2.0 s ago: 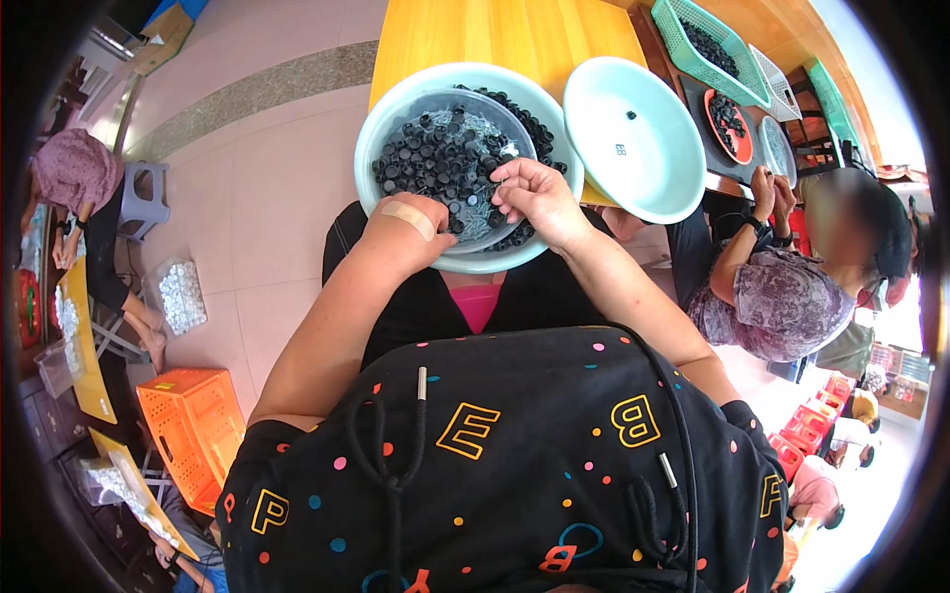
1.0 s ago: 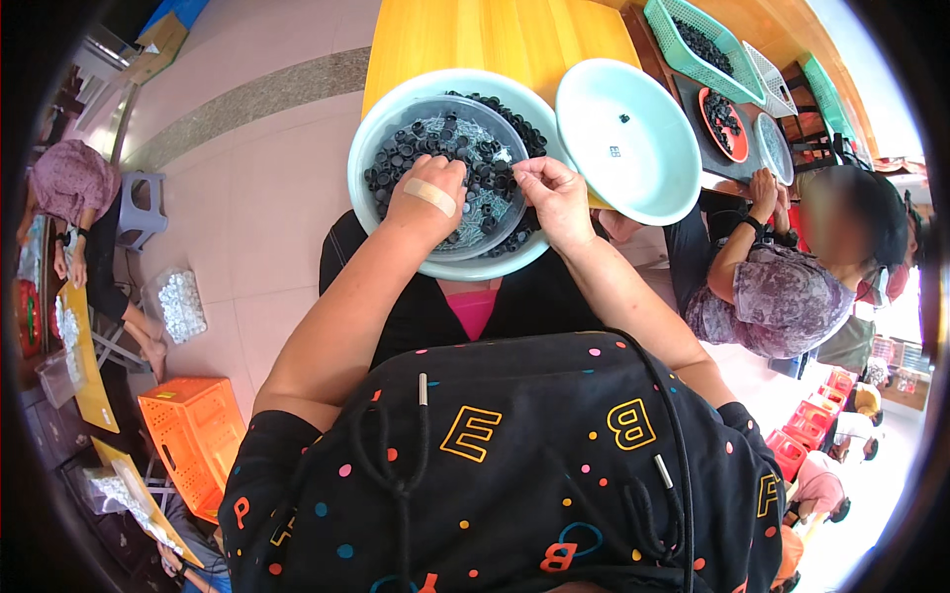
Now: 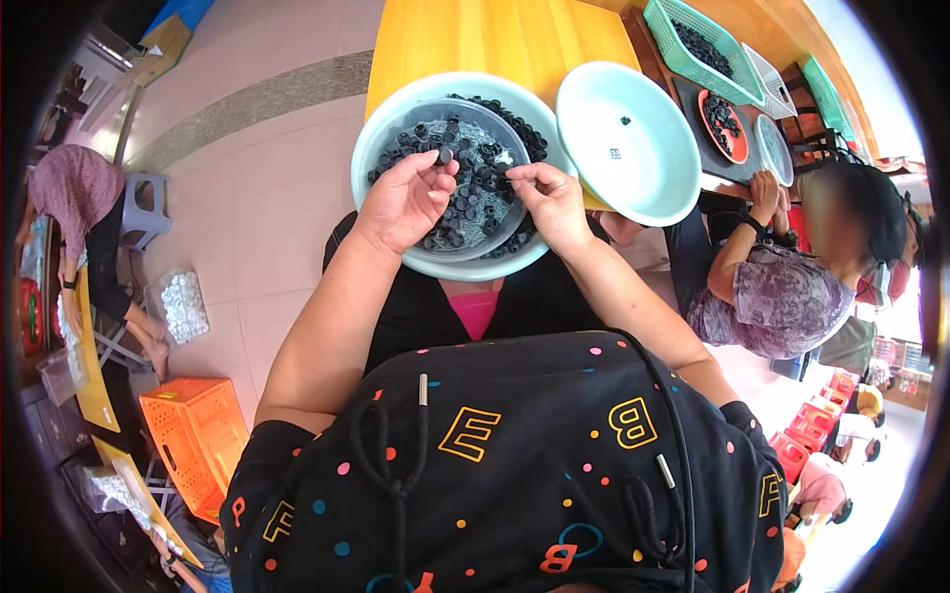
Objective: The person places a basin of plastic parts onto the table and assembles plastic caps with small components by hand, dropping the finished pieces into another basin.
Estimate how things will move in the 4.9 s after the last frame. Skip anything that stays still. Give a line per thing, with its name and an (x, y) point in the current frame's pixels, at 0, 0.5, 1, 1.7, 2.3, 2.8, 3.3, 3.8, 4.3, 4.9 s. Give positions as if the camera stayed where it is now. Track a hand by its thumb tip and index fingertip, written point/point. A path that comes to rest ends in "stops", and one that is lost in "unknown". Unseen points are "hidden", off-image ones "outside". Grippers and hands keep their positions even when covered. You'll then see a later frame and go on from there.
small black plastic cap: (445, 154) (466, 177) (480, 202) (488, 200) (485, 194) (488, 193) (500, 185) (505, 191) stops
left hand: (436, 148)/(448, 149) (457, 177)/(467, 168) (481, 194)/(497, 186) (484, 202)/(498, 188) (482, 196)/(496, 175) (485, 190)/(498, 171) (475, 211)/(475, 201) (463, 219)/(457, 201) (456, 216)/(447, 202) (477, 206)/(466, 193)
right hand: (519, 178)/(513, 172) (516, 182)/(513, 176) (503, 195)/(501, 191) (505, 197)/(505, 196) (501, 195)/(497, 188) (497, 197)/(494, 184) (506, 187)/(512, 184) (509, 194)/(518, 187) (513, 195)/(511, 182) (506, 198)/(505, 186)

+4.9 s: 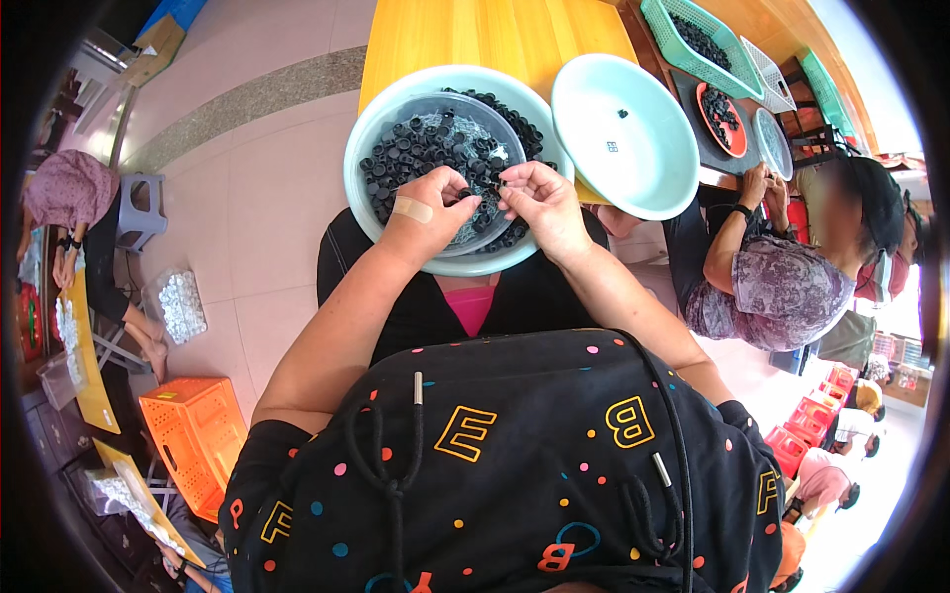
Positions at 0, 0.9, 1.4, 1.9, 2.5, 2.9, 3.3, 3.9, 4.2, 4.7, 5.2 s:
small black plastic cap: (502, 182) (491, 190) (487, 190) (485, 192) (481, 193) stops
left hand: (477, 196)/(466, 184) (483, 191)/(497, 179) (473, 178)/(486, 177) (475, 183)/(487, 179) (461, 178)/(482, 173) (468, 179)/(487, 175) (473, 181)/(490, 178) (475, 180)/(499, 177) (473, 182)/(498, 179) (474, 186)/(499, 183) (478, 191)/(499, 190)
right hand: (506, 188)/(505, 175) (503, 189)/(500, 177) (497, 195)/(496, 183) (496, 197)/(495, 184) (496, 197)/(496, 185) (493, 199)/(494, 186) (491, 199)/(495, 190) (490, 197)/(495, 176) (489, 203)/(488, 167) (489, 205)/(482, 170) (490, 206)/(484, 176)

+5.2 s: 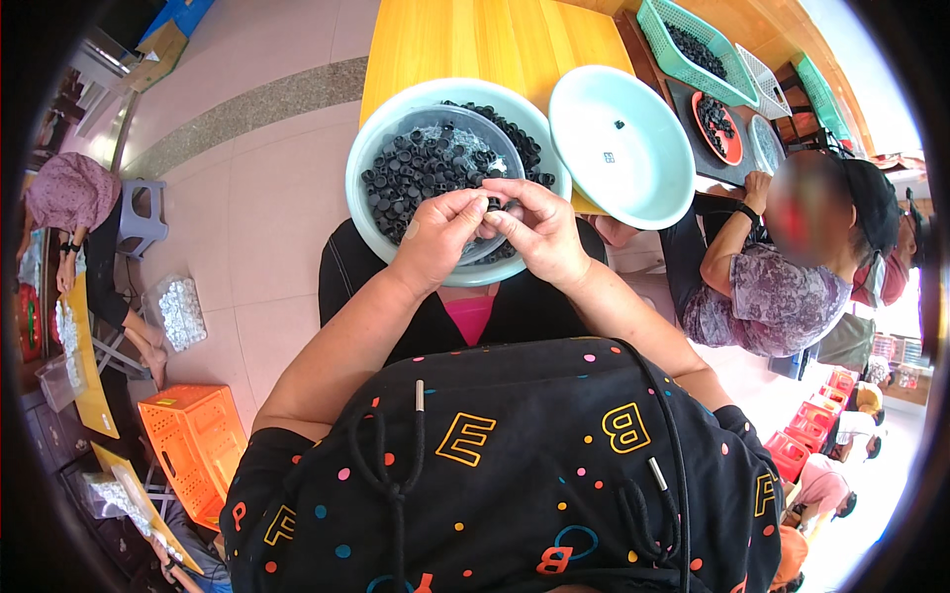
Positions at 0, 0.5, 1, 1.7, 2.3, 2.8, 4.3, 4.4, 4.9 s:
small black plastic cap: (493, 203) (492, 211) (641, 135) (623, 199) stops
left hand: (484, 199)/(504, 198) (492, 226)/(514, 203) (448, 204)/(451, 186) (458, 212)/(456, 210) (479, 218)/(474, 199) (472, 207)/(472, 190) (474, 218)/(480, 200) stops
right hand: (496, 213)/(490, 184) (495, 220)/(490, 195) (622, 140)/(642, 120) (487, 211)/(480, 204) (484, 208)/(481, 203) (490, 191)/(488, 190) (493, 203)/(489, 202) (493, 205)/(492, 203) (491, 212)/(492, 208)

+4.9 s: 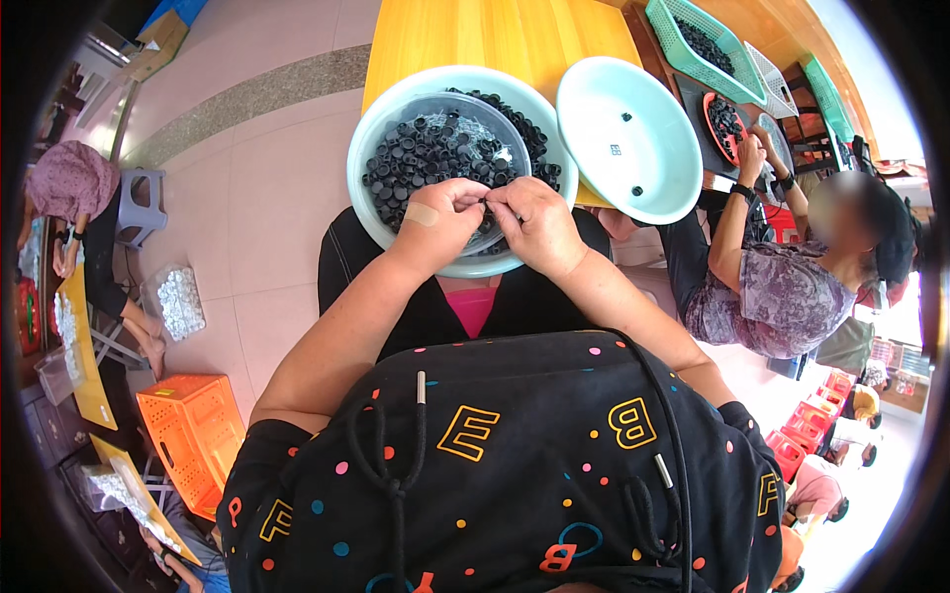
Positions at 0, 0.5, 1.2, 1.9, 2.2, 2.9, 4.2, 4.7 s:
small black plastic cap: (485, 203) (487, 207) (505, 180) (503, 183) (503, 184) (503, 191) (509, 189) (519, 181)
left hand: (484, 205)/(490, 188) (482, 204)/(496, 185) (473, 164)/(467, 150) (496, 192)/(494, 172) (496, 193)/(495, 172) (483, 179)/(494, 173) (494, 175)/(508, 173) (498, 175)/(513, 174)
right hand: (499, 202)/(500, 197) (497, 210)/(488, 193) (510, 193)/(513, 180) (510, 191)/(513, 178) (508, 192)/(513, 179) (506, 199)/(514, 188) (509, 197)/(518, 174) (510, 199)/(507, 163)

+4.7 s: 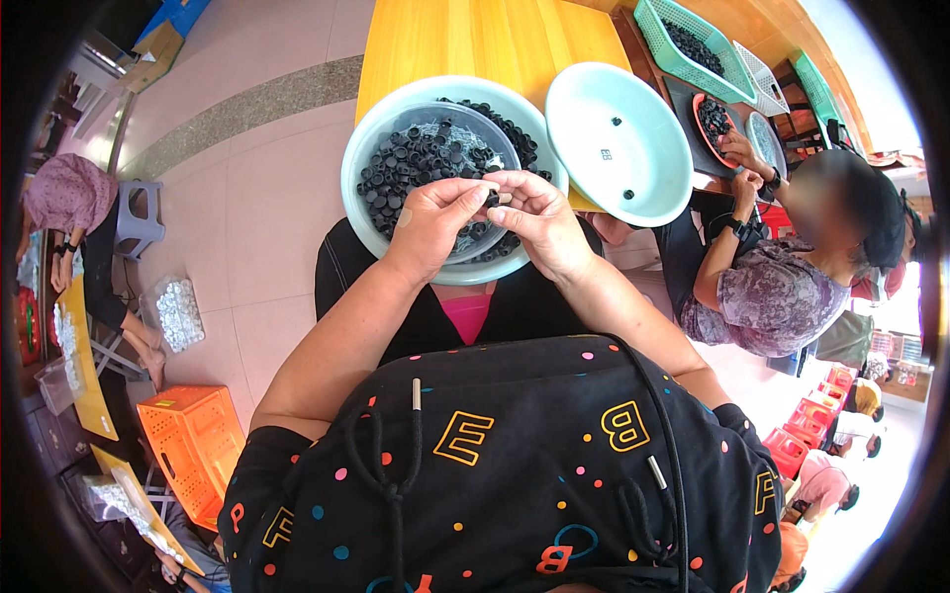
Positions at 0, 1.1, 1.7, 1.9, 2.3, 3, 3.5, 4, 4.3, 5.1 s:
small black plastic cap: (493, 199) (484, 214) (480, 216) (501, 195) (612, 144) stops
left hand: (485, 186)/(500, 185) (479, 197)/(492, 201) (475, 199)/(483, 204) (466, 190)/(471, 192) (462, 230)/(455, 221) (440, 194)/(439, 191) (448, 189)/(459, 183) (458, 194)/(469, 185) stops
right hand: (497, 209)/(493, 174) (487, 220)/(481, 202) (485, 218)/(482, 211) (517, 190)/(514, 184) (510, 194)/(505, 192) (472, 212)/(473, 204) (483, 205)/(481, 196) (488, 209)/(486, 195) (488, 208)/(486, 197) (482, 214)/(481, 192)

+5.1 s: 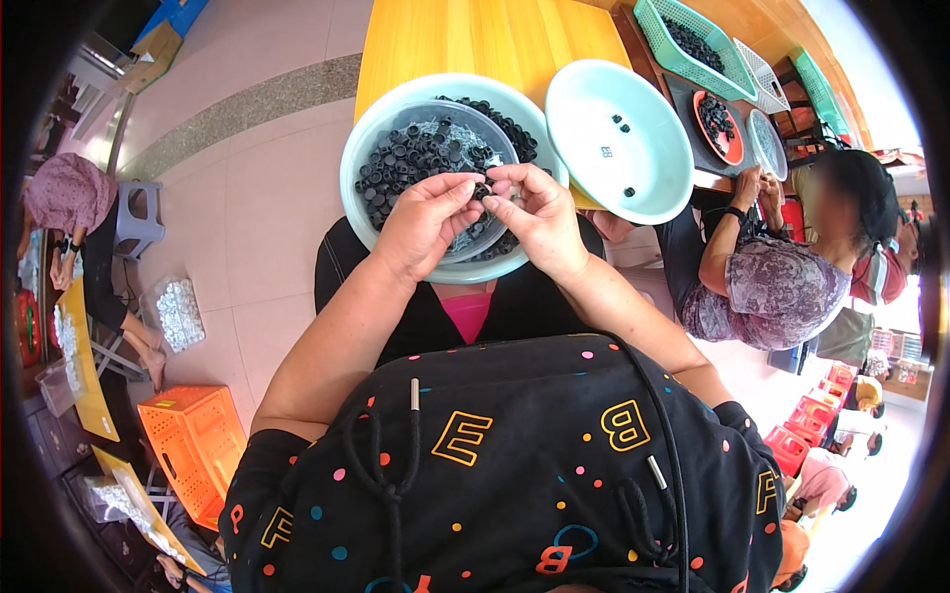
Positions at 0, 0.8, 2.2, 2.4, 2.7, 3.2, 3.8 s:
small black plastic cap: (481, 191) (488, 188) (491, 201) (489, 203) (483, 198) (488, 195) (507, 187)
left hand: (470, 179)/(483, 175) (475, 180)/(496, 172) (486, 201)/(504, 188) (492, 208)/(501, 187) (488, 206)/(495, 187) (491, 208)/(499, 179) (479, 199)/(475, 171)
right hand: (493, 199)/(492, 176) (494, 199)/(488, 162) (495, 206)/(488, 180) (496, 205)/(485, 176) (492, 201)/(477, 178) (490, 205)/(482, 176) (517, 194)/(523, 167)

